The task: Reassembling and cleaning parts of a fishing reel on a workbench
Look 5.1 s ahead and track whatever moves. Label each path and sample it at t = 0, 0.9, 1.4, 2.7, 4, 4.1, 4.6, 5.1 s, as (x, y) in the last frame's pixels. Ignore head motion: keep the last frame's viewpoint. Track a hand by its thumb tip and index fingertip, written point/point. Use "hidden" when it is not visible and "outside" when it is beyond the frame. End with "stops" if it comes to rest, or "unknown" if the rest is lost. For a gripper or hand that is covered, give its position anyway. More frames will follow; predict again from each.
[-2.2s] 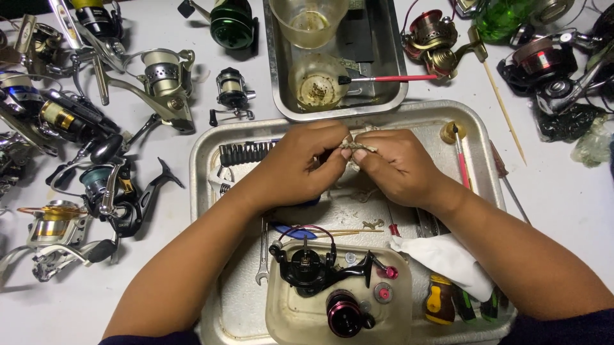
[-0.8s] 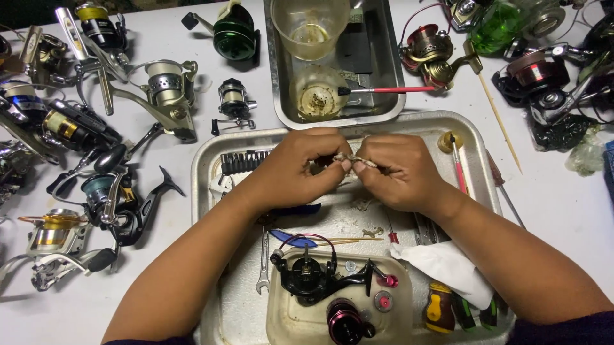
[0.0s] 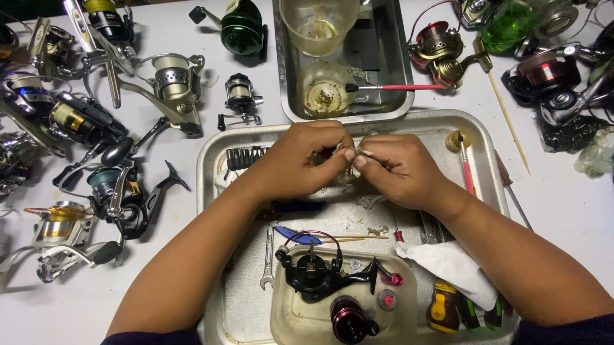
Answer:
dirty crumpled tissue scrap: (356, 156) (356, 132) (362, 132) (354, 134) (352, 135) (351, 133) (355, 122) (362, 123)
left hand: (351, 156)/(345, 161) (352, 143)/(353, 137) (355, 138)/(361, 120) (352, 135)/(353, 111) (339, 128)/(350, 104) (339, 128)/(350, 104) (343, 127)/(352, 94) (351, 132)/(358, 102)
right hand: (357, 154)/(378, 180) (363, 134)/(359, 125) (371, 130)/(372, 109) (363, 134)/(360, 125) (367, 127)/(360, 122) (367, 130)/(360, 123) (362, 123)/(357, 123) (357, 125)/(356, 122)

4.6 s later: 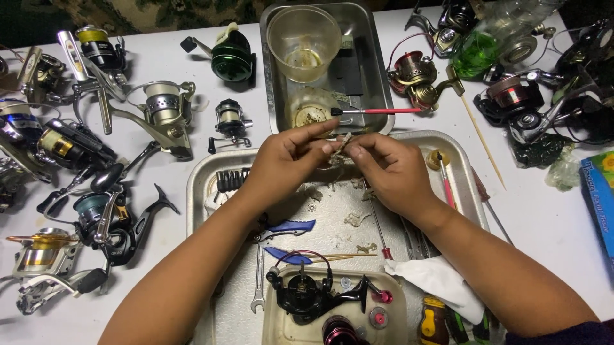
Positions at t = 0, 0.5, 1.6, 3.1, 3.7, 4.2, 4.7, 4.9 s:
dirty crumpled tissue scrap: (341, 146) (347, 147) (343, 157) (331, 177) hidden hidden hidden hidden
left hand: (329, 150)/(337, 120) (337, 155)/(342, 128) (328, 156)/(335, 149) (315, 133)/(326, 127) (319, 139)/(327, 136) (304, 130)/(310, 135) (315, 152)/(322, 166) (320, 156)/(327, 167)
right hand: (347, 146)/(342, 146) (343, 148)/(342, 145) (352, 154)/(347, 161) (350, 157)/(349, 137) (423, 239)/(416, 236) (393, 298)/(380, 292) (379, 343)/outside outside/(337, 337)

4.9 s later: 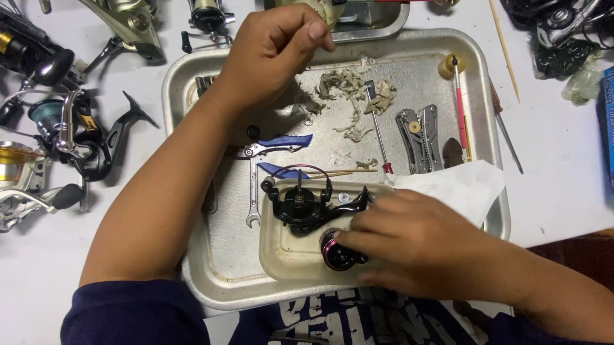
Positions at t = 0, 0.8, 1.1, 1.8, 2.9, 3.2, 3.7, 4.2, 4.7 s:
black and red reel spool: (337, 249) (377, 98) (360, 82) (346, 61) stops
left hand: (322, 26)/(330, 51) (336, 139)/(382, 43) (356, 109)/(379, 45) (355, 99)/(361, 40) (355, 99)/(360, 39) (353, 99)/(359, 35) (350, 98)/(359, 39) (347, 97)/(357, 44) (346, 94)/(361, 40)
right hand: (359, 281)/(337, 239) (375, 122)/(392, 77) (359, 103)/(372, 54) (360, 227)/(359, 197) (372, 204)/(349, 197) (359, 188)/(360, 192) (374, 203)/(368, 203) (350, 212)/(374, 212) (362, 185)/(346, 207)

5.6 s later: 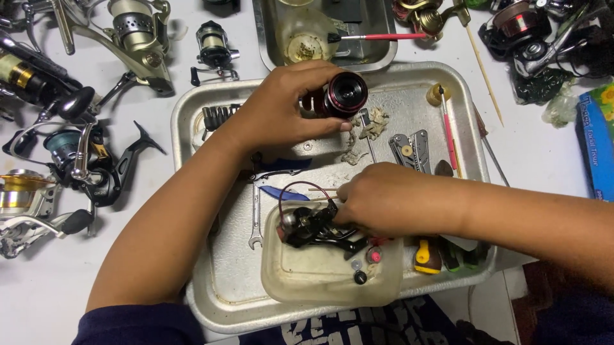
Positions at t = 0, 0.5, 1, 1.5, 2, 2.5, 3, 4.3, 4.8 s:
silver metal drag washer: hidden hidden hidden (404, 82) (356, 90) hidden hidden (343, 96) (345, 98)
left hand: (349, 131)/(355, 79) (349, 131)/(354, 76) (351, 130)/(353, 79) (341, 128)/(359, 83) (342, 125)/(356, 81) (342, 125)/(355, 83) (342, 125)/(355, 81) (343, 116)/(351, 79) (340, 120)/(356, 78)
right hand: (364, 219)/(340, 223) (358, 211)/(352, 217) (380, 230)/(361, 221) (404, 86)/(403, 70) (363, 95)/(353, 78) (364, 100)/(352, 84) (364, 89)/(354, 77) (386, 269)/(383, 276) (388, 276)/(379, 279)

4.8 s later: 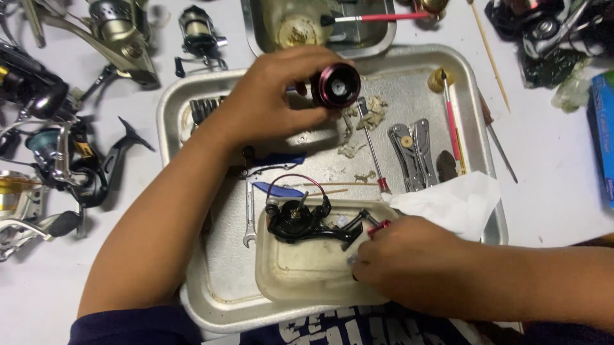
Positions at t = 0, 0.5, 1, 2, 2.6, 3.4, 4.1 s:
beige felt drag washer: hidden (351, 76) (337, 83) stops
right hand: (387, 273)/(378, 276) (358, 73)/(359, 68) (344, 73)/(347, 69) (368, 190)/(375, 178) (375, 241)/(390, 251) (381, 253)/(390, 259) (358, 213)/(338, 214)

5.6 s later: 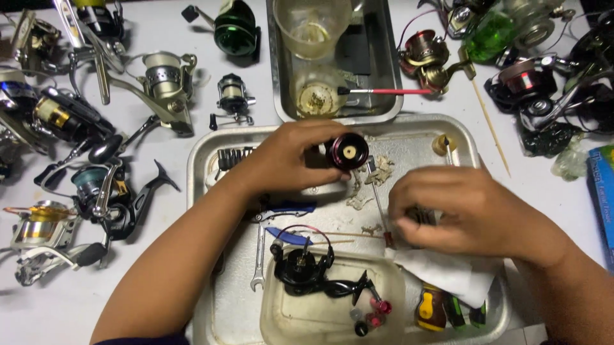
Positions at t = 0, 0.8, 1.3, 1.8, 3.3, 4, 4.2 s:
black and red reel spool: (348, 151) (351, 158) (354, 160) (353, 164) (354, 166) (354, 168) (353, 173)
silver metal drag washer: hidden (356, 152) (358, 156) (356, 160) (356, 167) (356, 166) hidden
left hand: (340, 176)/(352, 132) (351, 188)/(362, 144) (350, 186)/(368, 142) (350, 188)/(369, 146) (352, 195)/(367, 154) (346, 185)/(366, 152) (343, 188)/(365, 157)
right hand: (393, 224)/(398, 222) (368, 160)/(365, 152) (368, 165)/(367, 155) (369, 171)/(368, 162) (392, 169)/(377, 162) (369, 177)/(360, 163) (365, 184)/(364, 171)

